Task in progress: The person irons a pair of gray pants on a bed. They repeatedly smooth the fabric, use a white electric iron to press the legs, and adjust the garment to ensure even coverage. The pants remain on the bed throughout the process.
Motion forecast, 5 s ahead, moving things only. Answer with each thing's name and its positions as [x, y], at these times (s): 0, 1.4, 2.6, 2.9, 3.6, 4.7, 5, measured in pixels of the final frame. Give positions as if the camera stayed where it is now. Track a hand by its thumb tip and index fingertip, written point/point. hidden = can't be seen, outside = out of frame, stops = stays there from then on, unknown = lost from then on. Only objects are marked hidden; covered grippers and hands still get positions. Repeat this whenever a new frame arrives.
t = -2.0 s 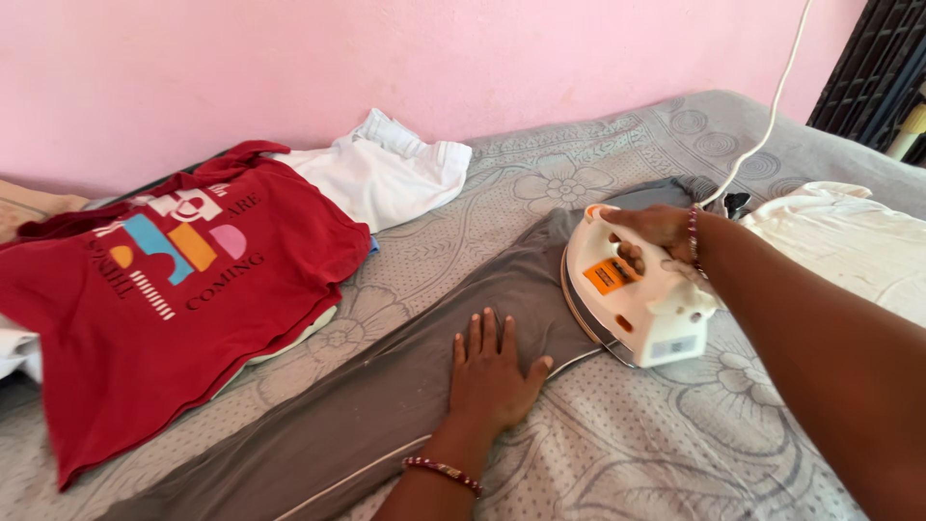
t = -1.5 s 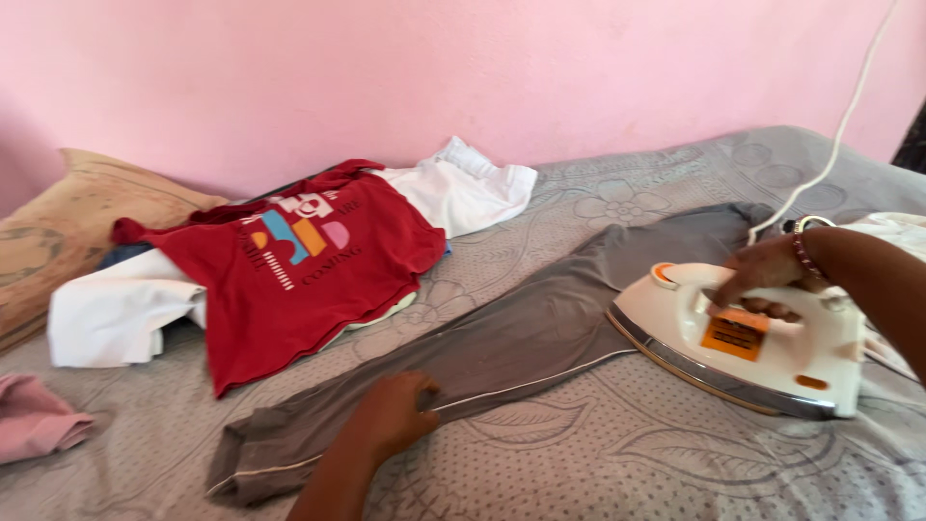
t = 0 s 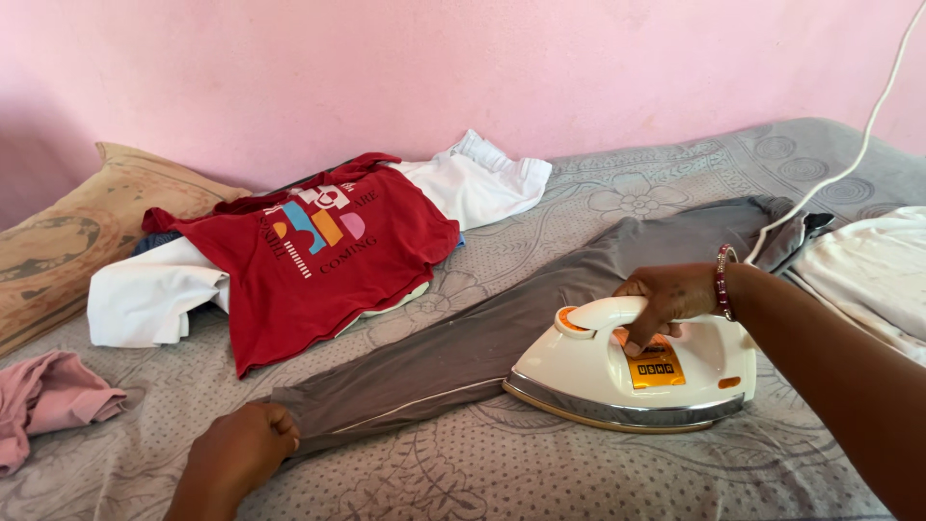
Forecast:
white electric iron: [637, 365] [662, 364] [548, 354] [465, 338] [552, 341] [524, 331] [495, 330]
gray pants: [499, 333] [681, 243] [443, 351] [364, 369] [402, 345] [378, 351] [359, 354]
left hand: [296, 443]/[287, 442] [627, 182]/[619, 186] [351, 418]/[301, 378] [263, 390]/[222, 411] [245, 396]/[222, 435] [291, 398]/[253, 344] [270, 392]/[233, 348]
right hand: [632, 357]/[625, 348] [663, 357]/[652, 341] [495, 304]/[527, 315] [414, 288]/[452, 305] [495, 290]/[540, 308] [477, 286]/[515, 303] [460, 294]/[488, 303]

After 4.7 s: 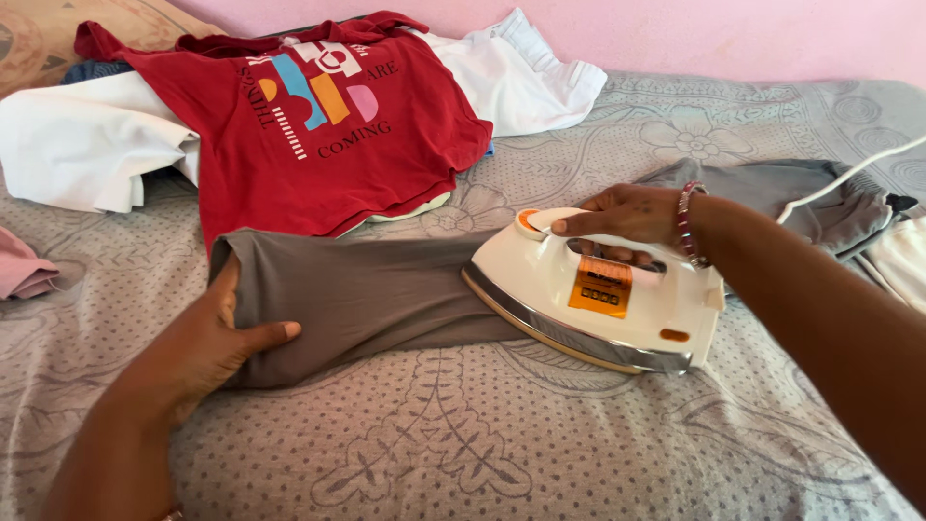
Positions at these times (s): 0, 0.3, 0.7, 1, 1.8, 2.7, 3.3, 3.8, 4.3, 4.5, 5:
white electric iron: [599, 294] [565, 286] [475, 278] [450, 281] [355, 280] [301, 303] [399, 331] [542, 312] [414, 279] [380, 267] [535, 286]
gray pants: [427, 289] [400, 288] [320, 293] [290, 306] [503, 296] [465, 300] [465, 300] [355, 314] [530, 312] [492, 322] [383, 309]
left hand: [305, 326]/[253, 247] [277, 313]/[224, 246] [272, 306]/[222, 259] [248, 319]/[242, 271] [181, 342]/[137, 290] [69, 360]/outside [179, 267]/[190, 252] [311, 345]/[266, 294] [312, 351]/[252, 289] [309, 351]/[246, 284] [325, 329]/[268, 282]
right hand: [554, 229]/[590, 257] [531, 236]/[558, 251] [437, 234]/[475, 243] [409, 242]/[457, 247] [293, 228]/[356, 237] [228, 248]/[306, 258] [351, 287]/[413, 285] [504, 257]/[549, 270] [353, 216]/[415, 240] [314, 204]/[379, 229] [479, 214]/[536, 247]

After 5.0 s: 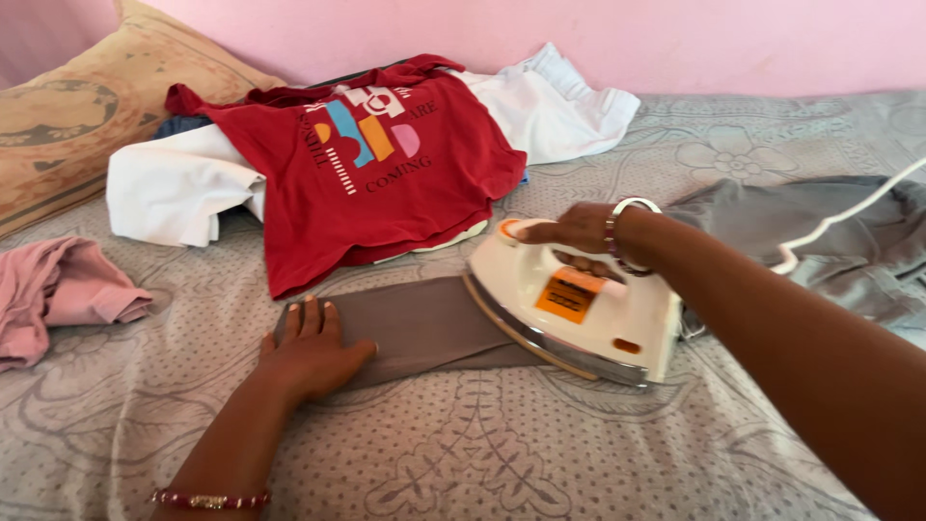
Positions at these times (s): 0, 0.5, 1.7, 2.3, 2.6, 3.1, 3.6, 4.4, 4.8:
white electric iron: [573, 301] [645, 297] [542, 304] [611, 315] [625, 310] [494, 314] [514, 288] [773, 343] [699, 273]
gray pants: [434, 321] [539, 304] [671, 295] [459, 306] [469, 304] [623, 319] [409, 322] [583, 296] [583, 296]
left hand: [378, 344]/[327, 301] [525, 313]/[492, 271] [388, 242]/[389, 237] [308, 389]/[314, 367] [274, 361]/[285, 343] [266, 353]/[217, 328] [264, 361]/[251, 332] [574, 309]/[550, 269] [603, 320]/[554, 271]
right hand: [518, 235]/[573, 264] [596, 227]/[649, 259] [493, 268]/[533, 277] [568, 279]/[609, 283] [574, 275]/[624, 281] [435, 273]/[498, 277] [457, 236]/[516, 249] [730, 293]/[778, 308] [659, 235]/[706, 239]

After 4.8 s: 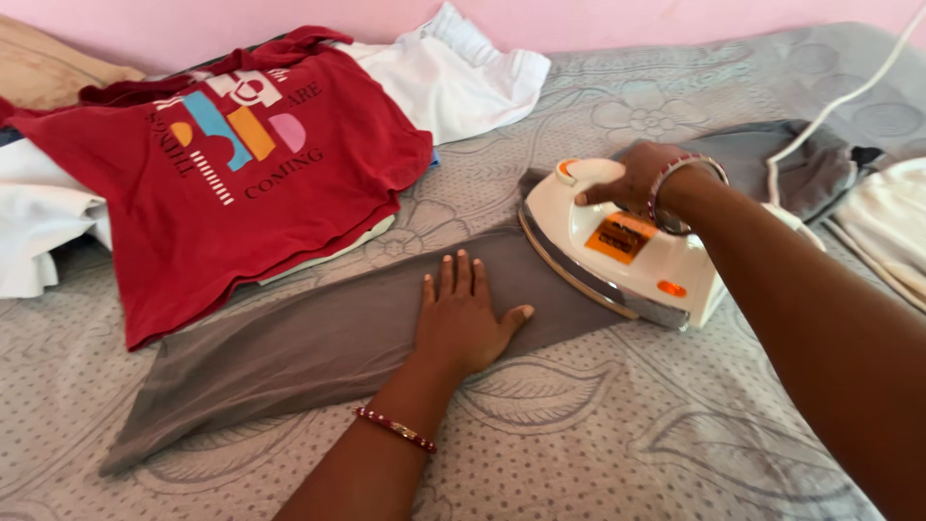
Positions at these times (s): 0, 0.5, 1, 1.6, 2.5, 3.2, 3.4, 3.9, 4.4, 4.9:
white electric iron: [622, 243] [587, 229] [787, 293] [793, 292] [740, 246] [656, 175] [683, 188] [824, 255] [761, 210] [729, 193]
gray pants: [506, 282] [506, 282] [506, 282] [611, 261] [629, 217] stops
left hand: [527, 307]/[473, 259] [524, 306]/[471, 257] [541, 300]/[500, 254] [603, 201]/[604, 193] [597, 219]/[589, 225] [626, 267]/[566, 221] [629, 274]/[557, 223] [622, 285]/[543, 230] [618, 284]/[538, 230] [614, 284]/[535, 228]
right hand: [577, 207]/[627, 205] [543, 193]/[599, 192] [736, 244]/[807, 256] [747, 244]/[801, 249] [706, 200]/[762, 207] [630, 132]/[676, 136] [657, 149]/[700, 152] [772, 200]/[828, 213] [726, 167]/[779, 178] [693, 156]/[739, 164]

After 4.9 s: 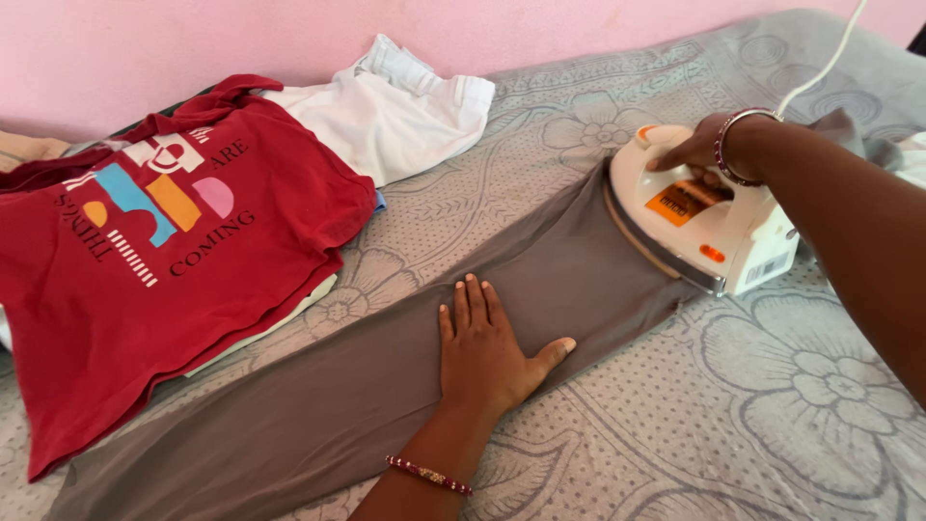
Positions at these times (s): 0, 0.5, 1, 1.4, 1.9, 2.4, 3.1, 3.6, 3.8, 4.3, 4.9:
white electric iron: [692, 211] [585, 243] [569, 276] [717, 312] [864, 298] [888, 302] [805, 265] [766, 200] [758, 194] [747, 261] [608, 229]
gray pants: [543, 282] [543, 282] [543, 282] [543, 282] [543, 282] [688, 258] [707, 230] [599, 289] stops
left hand: [570, 343]/[478, 283] [567, 346]/[467, 276] [499, 293]/[420, 265] [485, 291]/[431, 268] [557, 305]/[531, 280] [719, 189]/[727, 190] [736, 109]/[742, 107] [647, 235]/[609, 202] [650, 241]/[606, 206] [595, 286]/[533, 241] [552, 277]/[498, 253]
right hand: [647, 174]/[698, 179] [536, 210]/[576, 208] [519, 244]/[560, 240] [665, 269]/[705, 254] [807, 246]/[883, 263] [831, 260]/[894, 275] [773, 215]/[842, 222] [741, 154]/[795, 158] [729, 155]/[780, 158] [703, 225]/[747, 228] [559, 198]/[604, 197]

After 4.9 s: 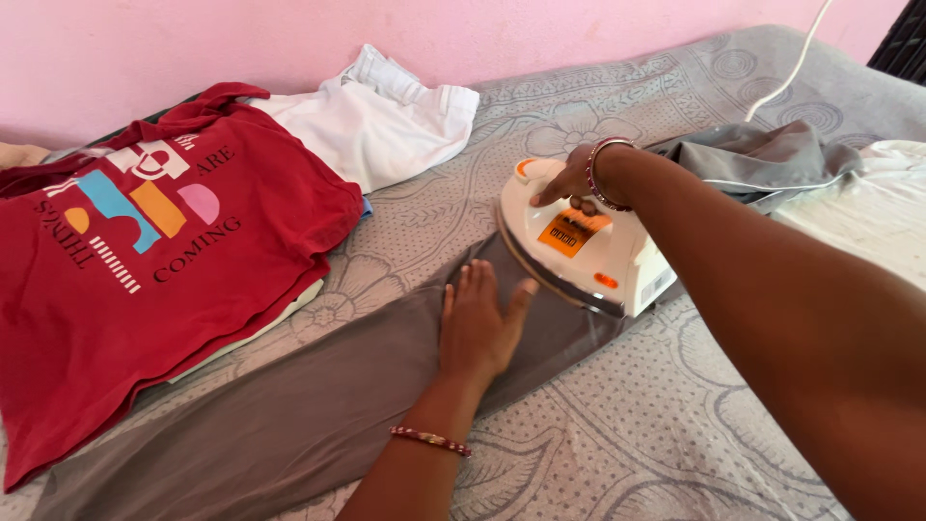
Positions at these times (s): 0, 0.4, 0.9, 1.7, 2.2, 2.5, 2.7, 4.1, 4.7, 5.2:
white electric iron: [579, 239] [480, 312] [445, 403] outside outside outside outside outside stops
gray pants: [543, 318] [543, 318] [543, 318] [543, 318] [543, 318] [543, 318] [543, 318] [592, 243] [594, 248] [592, 272]
left hand: [525, 284]/[475, 262] [327, 311]/[311, 300] [185, 355]/[206, 338] [518, 310]/[476, 275] [663, 340]/[597, 288] [775, 374]/[691, 292] [867, 364]/[779, 260] [829, 267]/[814, 182] unknown
right hand: [533, 209]/[575, 209] [429, 284]/[462, 272] [403, 381]/[433, 359] outside outside outside outside [783, 184]/[798, 164] [779, 170]/[792, 156] [632, 204]/[610, 175]

